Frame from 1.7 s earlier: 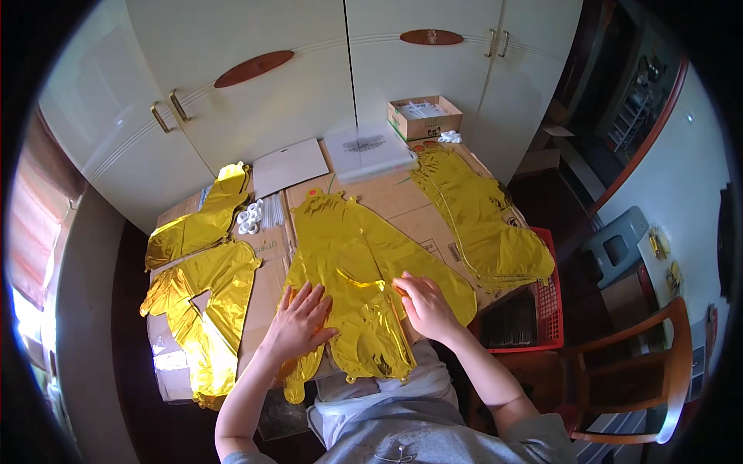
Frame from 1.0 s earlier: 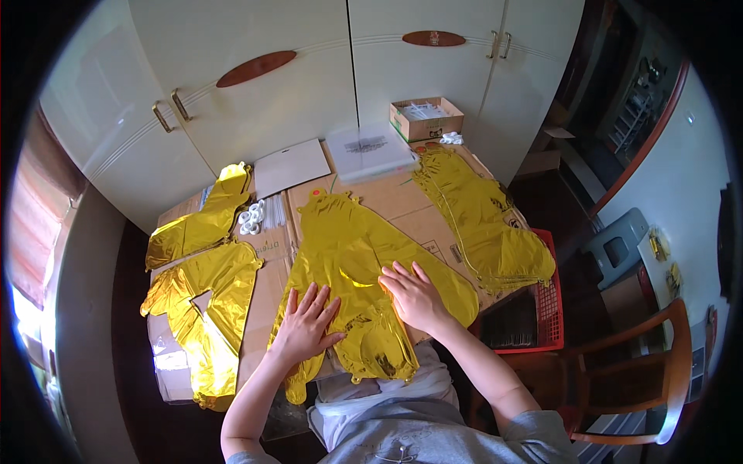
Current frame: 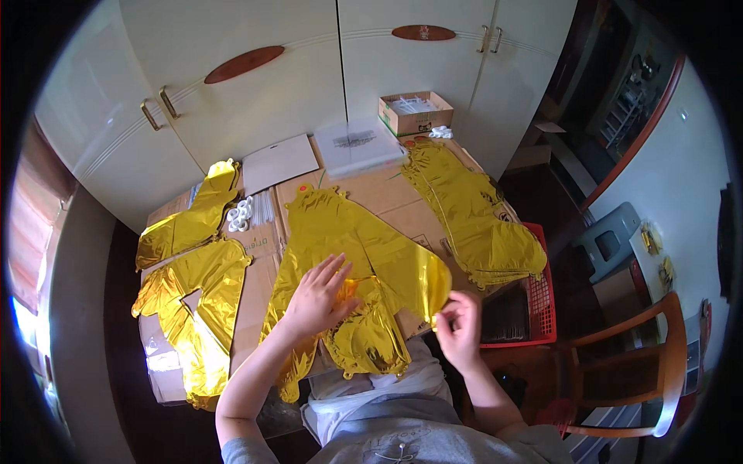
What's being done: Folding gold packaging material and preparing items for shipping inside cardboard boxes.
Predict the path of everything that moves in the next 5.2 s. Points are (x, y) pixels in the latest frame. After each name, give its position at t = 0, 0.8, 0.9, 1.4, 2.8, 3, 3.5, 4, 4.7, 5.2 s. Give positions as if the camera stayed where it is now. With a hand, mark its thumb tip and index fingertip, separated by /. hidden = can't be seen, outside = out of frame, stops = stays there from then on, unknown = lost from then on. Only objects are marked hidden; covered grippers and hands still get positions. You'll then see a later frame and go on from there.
gold foil letter balloon: (358, 267) (341, 275) (341, 275) (336, 274) (334, 279) (332, 279) (338, 281) (342, 276) stops
left hand: (355, 302)/(347, 262) (341, 293)/(332, 253) (343, 295)/(337, 252) (342, 303)/(349, 283) (363, 283)/(359, 261) (368, 287)/(368, 261) (349, 260)/(330, 223) (353, 217)/(343, 197) (351, 207)/(341, 190) (356, 217)/(349, 194)
right hand: (437, 315)/(450, 294) (380, 295)/(373, 280) (379, 279)/(375, 255) (374, 286)/(369, 256) (383, 309)/(376, 270) stops

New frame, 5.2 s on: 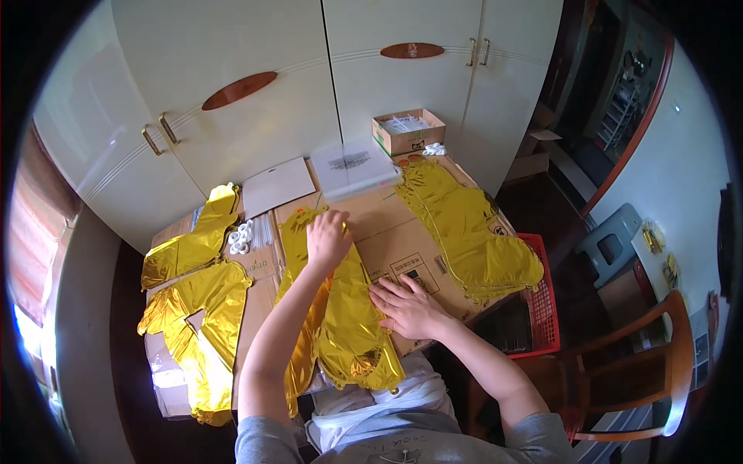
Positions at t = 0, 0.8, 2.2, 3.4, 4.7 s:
left hand: (352, 237)/(344, 215) (366, 285)/(345, 230) unknown
right hand: (380, 324)/(373, 294) (380, 324)/(372, 296) (390, 334)/(386, 333) (392, 304)/(376, 301) (409, 329)/(390, 330)

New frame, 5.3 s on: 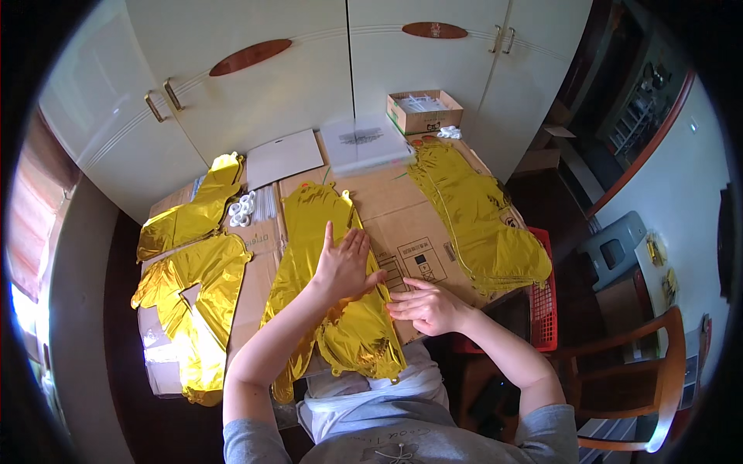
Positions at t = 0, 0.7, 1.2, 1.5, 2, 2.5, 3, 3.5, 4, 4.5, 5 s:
left hand: (383, 272)/(363, 234) (374, 248)/(351, 203) (374, 267)/(349, 204) unknown
right hand: (413, 315)/(391, 316) (413, 315)/(392, 316) (403, 267)/(384, 267) (386, 245)/(366, 244) (402, 263)/(378, 269) (414, 296)/(392, 299) (423, 317)/(400, 319) (421, 309)/(400, 317) (360, 283)/(364, 239) stops

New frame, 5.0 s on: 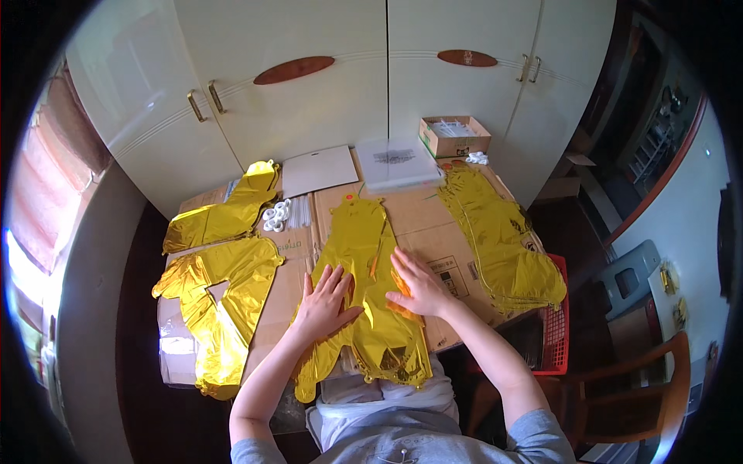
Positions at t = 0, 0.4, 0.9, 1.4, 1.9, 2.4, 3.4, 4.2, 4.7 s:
left hand: (360, 311)/(345, 275) (358, 309)/(346, 278) (355, 308)/(353, 283) (356, 309)/(352, 278) (360, 313)/(351, 279) (362, 314)/(353, 280) (363, 311)/(355, 278) (309, 360)/(285, 351) (306, 356)/(285, 353)
right hand: (388, 296)/(396, 255) (445, 362)/(444, 359) (424, 365)/(419, 373) (422, 364)/(423, 375) (422, 373)/(423, 384) (423, 374)/(422, 383) (390, 286)/(392, 256) unknown

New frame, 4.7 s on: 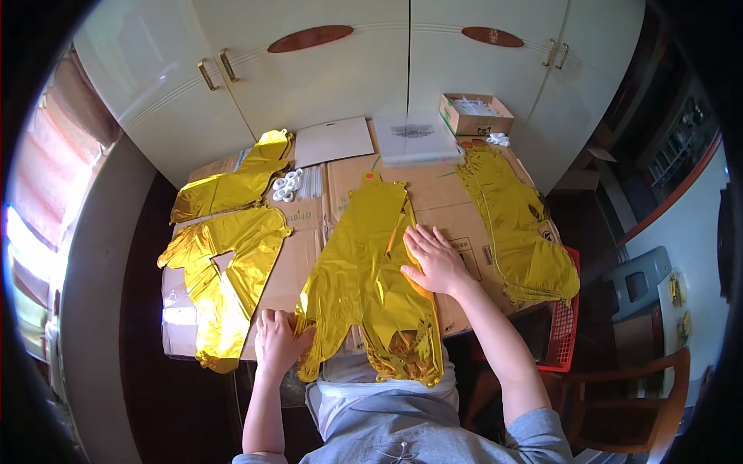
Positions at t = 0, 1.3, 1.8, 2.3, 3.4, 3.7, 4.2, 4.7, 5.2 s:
gold foil letter balloon: (369, 278) (386, 272) (392, 269) (392, 273) stops
left hand: (309, 331)/(288, 326) (397, 302)/(389, 289) (360, 264)/(350, 229) (366, 269)/(358, 231) (365, 286)/(356, 228) (364, 290)/(359, 230) (366, 292)/(361, 229) unknown

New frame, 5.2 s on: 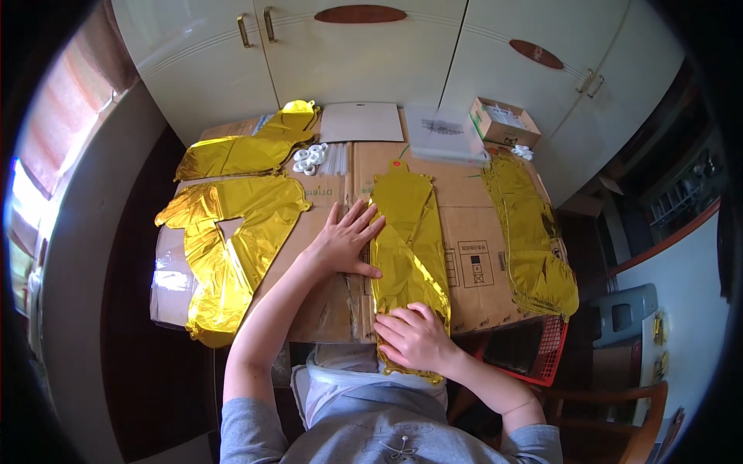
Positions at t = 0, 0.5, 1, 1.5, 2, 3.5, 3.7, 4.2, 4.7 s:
right hand: (383, 347)/(379, 326) (378, 363)/(371, 345) (393, 365)/(393, 352) (430, 358)/(422, 357) (432, 352)/(421, 354) (399, 309)/(393, 286) (393, 303)/(386, 281) (395, 307)/(394, 280) (405, 296)/(410, 261)

